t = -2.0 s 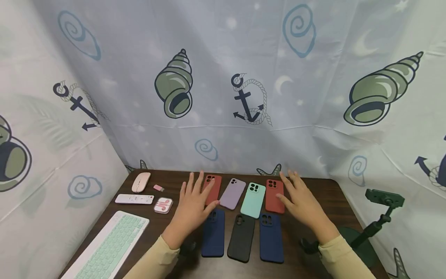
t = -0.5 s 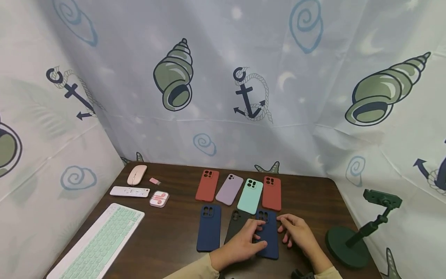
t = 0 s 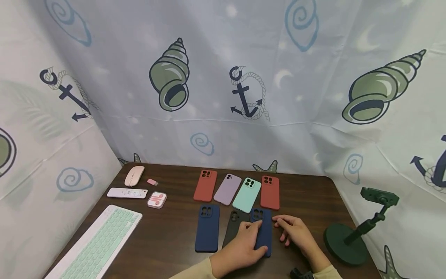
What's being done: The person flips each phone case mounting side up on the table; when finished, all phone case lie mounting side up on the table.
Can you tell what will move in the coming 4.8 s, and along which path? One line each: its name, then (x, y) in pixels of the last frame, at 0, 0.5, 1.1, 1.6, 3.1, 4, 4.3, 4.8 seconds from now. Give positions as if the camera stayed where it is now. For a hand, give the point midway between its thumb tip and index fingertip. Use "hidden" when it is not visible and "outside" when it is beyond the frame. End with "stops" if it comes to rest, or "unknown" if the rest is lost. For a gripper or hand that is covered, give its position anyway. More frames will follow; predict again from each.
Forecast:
navy blue phone case: (262, 232) (262, 232) (265, 235) (272, 236) (268, 236) (269, 232) (272, 232) (275, 235)
left hand: (259, 233) (263, 238) (269, 230) (270, 232) (266, 220) (257, 223) (258, 226) (259, 228)

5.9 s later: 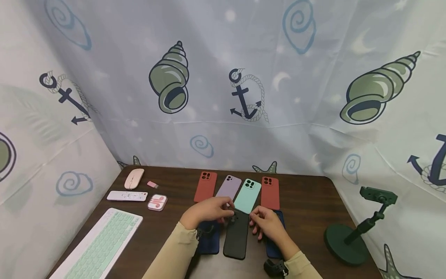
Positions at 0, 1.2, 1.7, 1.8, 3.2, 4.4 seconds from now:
black phone case: (236, 235) (234, 234) (232, 234) (232, 234) (232, 232) (246, 232)

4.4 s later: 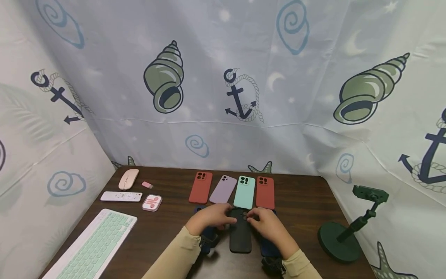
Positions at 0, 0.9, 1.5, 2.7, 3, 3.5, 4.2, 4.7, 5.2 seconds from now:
navy blue phone case: (203, 232) (203, 232) (203, 232) (199, 230) (200, 228) (199, 228) (198, 225) (195, 226) (193, 226)
left hand: (229, 214) (217, 201) (183, 205) (189, 214) (190, 214) (191, 213) (191, 208) (193, 208) (189, 208)
right hand: (241, 218) (217, 211) (207, 213) (205, 218) (206, 220) (205, 222) (200, 223) (198, 224) (198, 227)

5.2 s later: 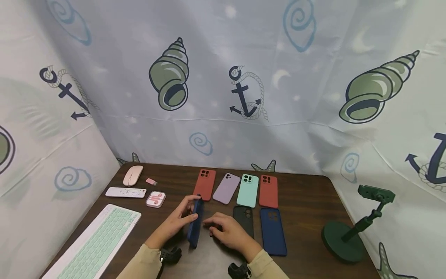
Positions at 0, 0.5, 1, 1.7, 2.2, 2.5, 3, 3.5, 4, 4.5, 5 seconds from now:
red phone case: (204, 184) (204, 184) (204, 184) (204, 184) (204, 184) (204, 184) (204, 185) (203, 184) (204, 182) (205, 182) (203, 176)
left hand: (192, 205) (190, 203) (190, 209) (185, 186) (184, 176) (188, 180) (195, 183) (200, 185) (202, 186) (200, 185) (197, 182)
right hand: (201, 224) (202, 224) (204, 223) (206, 201) (210, 178) (210, 178) (210, 179) stops

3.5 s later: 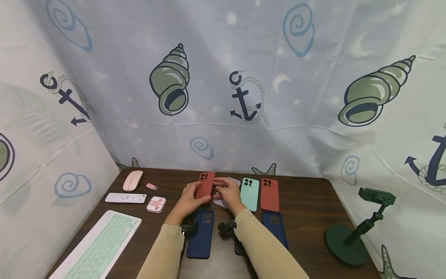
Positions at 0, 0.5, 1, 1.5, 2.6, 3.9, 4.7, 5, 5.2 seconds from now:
left hand: (200, 189) (202, 191) (201, 189) (198, 187) (190, 191) (216, 194) (218, 199) stops
right hand: (211, 183) (210, 183) (210, 184) (209, 185) (207, 185) (232, 193) (229, 197) (228, 194) (229, 191)

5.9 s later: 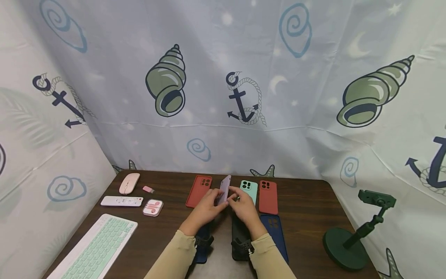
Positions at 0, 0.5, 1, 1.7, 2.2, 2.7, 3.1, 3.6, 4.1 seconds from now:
left hand: (220, 197) (216, 193) (212, 193) (208, 197) (209, 197) (225, 191) (234, 194) (236, 196) (237, 198)
right hand: (223, 193) (221, 198) (219, 202) (219, 201) (222, 197) (242, 193) (249, 195) (247, 202) (247, 196)

